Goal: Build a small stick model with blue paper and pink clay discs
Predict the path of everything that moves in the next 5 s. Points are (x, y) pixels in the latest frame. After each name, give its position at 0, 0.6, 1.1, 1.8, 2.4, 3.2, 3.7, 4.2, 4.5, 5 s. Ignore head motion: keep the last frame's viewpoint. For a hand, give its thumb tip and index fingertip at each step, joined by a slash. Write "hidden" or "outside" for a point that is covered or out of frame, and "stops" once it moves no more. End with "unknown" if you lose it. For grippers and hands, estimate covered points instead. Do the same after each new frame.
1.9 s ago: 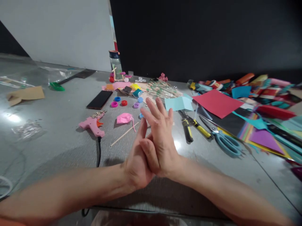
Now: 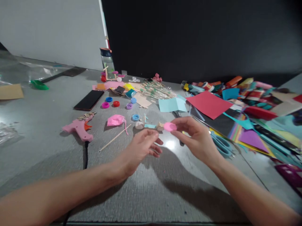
small pink clay disc: (170, 127) (164, 120) (161, 121) (160, 122) (160, 122) (160, 122) (159, 121) stops
left hand: (162, 131)/(161, 135) (161, 135)/(159, 124) (157, 117)/(158, 114) (161, 123)/(157, 121) (161, 118)/(158, 119) (161, 118)/(160, 121) (160, 122)/(159, 124) (155, 120)/(152, 122) (155, 120)/(152, 123) (155, 120)/(153, 120)
right hand: (170, 130)/(171, 126) (164, 122)/(164, 119) (164, 121)/(161, 117) (161, 124)/(162, 117) (161, 123)/(160, 119) (168, 120)/(161, 117) (165, 123)/(159, 118) (157, 122)/(157, 121) (158, 122)/(157, 120) (162, 121)/(159, 115)

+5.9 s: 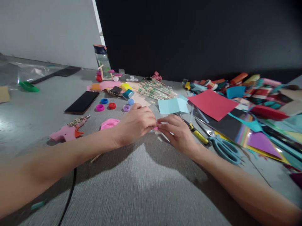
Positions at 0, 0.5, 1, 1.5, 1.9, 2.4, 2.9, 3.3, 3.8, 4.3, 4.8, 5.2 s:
plastic bag of pink clay: (109, 124) (109, 124) (109, 124) (109, 124) (109, 124) (111, 125) (136, 176) (158, 179) (166, 185) outside outside (173, 192)
left hand: (157, 127)/(155, 129) (151, 120)/(149, 121) (124, 116)/(125, 115) (92, 107)/(93, 104) (70, 101)/(70, 106) (111, 130)/(116, 121) (131, 190)/(150, 170) (162, 191)/(169, 169) (174, 198)/(182, 180) (177, 200)/(182, 206) outside/(187, 214) (164, 203)/(173, 177)
right hand: (160, 128)/(156, 129) (173, 122)/(166, 121) (209, 125)/(212, 127) (217, 127)/(218, 130) (220, 127)/(222, 134) (214, 131)/(214, 131) (194, 188)/(190, 188) (191, 196)/(187, 195) (186, 193)/(184, 195) (192, 200)/(191, 207) outside (203, 197)/(190, 201)

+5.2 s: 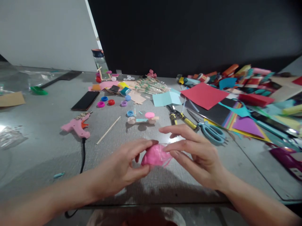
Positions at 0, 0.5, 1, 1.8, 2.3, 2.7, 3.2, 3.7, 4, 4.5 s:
plastic bag of pink clay: (156, 156) (154, 150) (158, 151) (157, 150) (157, 151) (139, 143) (137, 145) (132, 137) (124, 133) (121, 130)
second pink clay disc: hidden hidden hidden hidden hidden (176, 133) (184, 124) (183, 135) (166, 171) (172, 151)
thin pink clay strand: (164, 174) (164, 174) (164, 174) (164, 174) (164, 174) (164, 174) (164, 174) (164, 174) (156, 169) (167, 163)
left hand: (151, 165)/(158, 147) (147, 156)/(157, 146) (155, 155)/(155, 154) (155, 153)/(154, 152) (154, 152)/(152, 153) (137, 144)/(136, 143) (137, 146)/(135, 143) (132, 137)/(129, 136) (123, 133)/(120, 131) (119, 127)/(116, 125)
right hand: (172, 152)/(163, 154) (161, 162)/(157, 145) (159, 158)/(161, 151) (161, 155)/(163, 156) (166, 158)/(173, 160) (173, 134)/(173, 140) (182, 123)/(182, 116) (184, 131)/(181, 136) (163, 177)/(166, 173) (165, 157)/(167, 156)

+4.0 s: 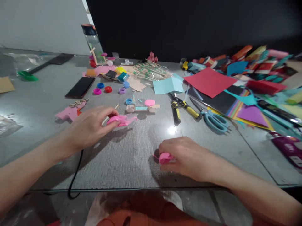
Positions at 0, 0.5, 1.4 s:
plastic bag of pink clay: (120, 121) (117, 117) (103, 120)
second pink clay disc: (166, 158) (172, 139) hidden
thin pink clay strand: (155, 157) (166, 151) hidden
left hand: (121, 121)/(117, 119) (115, 115)/(112, 113) (131, 109)/(158, 109)
right hand: (162, 164)/(165, 161) (164, 145)/(166, 145) (126, 208)/(121, 131)

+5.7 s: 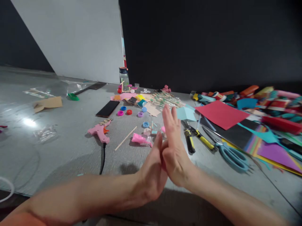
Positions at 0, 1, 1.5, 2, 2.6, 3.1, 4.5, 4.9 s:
second pink clay disc: hidden hidden hidden (166, 159) (171, 153) hidden (177, 129) (177, 126)
right hand: (154, 159)/(163, 113) (167, 158)/(162, 117) (164, 165)/(160, 115) (168, 138)/(169, 103) (177, 121)/(175, 97) unknown

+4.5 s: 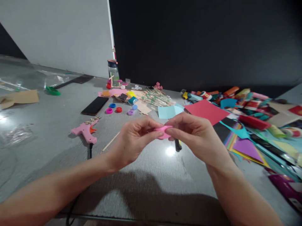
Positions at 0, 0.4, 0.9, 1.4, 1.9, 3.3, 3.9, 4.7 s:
left hand: (165, 131)/(168, 131) (166, 130)/(167, 126) (165, 131)/(165, 130) (168, 137)/(166, 128) (165, 137)/(161, 128) (164, 133)/(162, 134) (163, 128)/(160, 132) (153, 136)/(155, 125)
right hand: (164, 130)/(165, 130) (165, 127)/(165, 127) (164, 128)/(164, 129) (162, 127)/(165, 132) (161, 136)/(161, 127) (161, 127)/(164, 131) (158, 128)/(161, 132) (165, 127)/(168, 129)

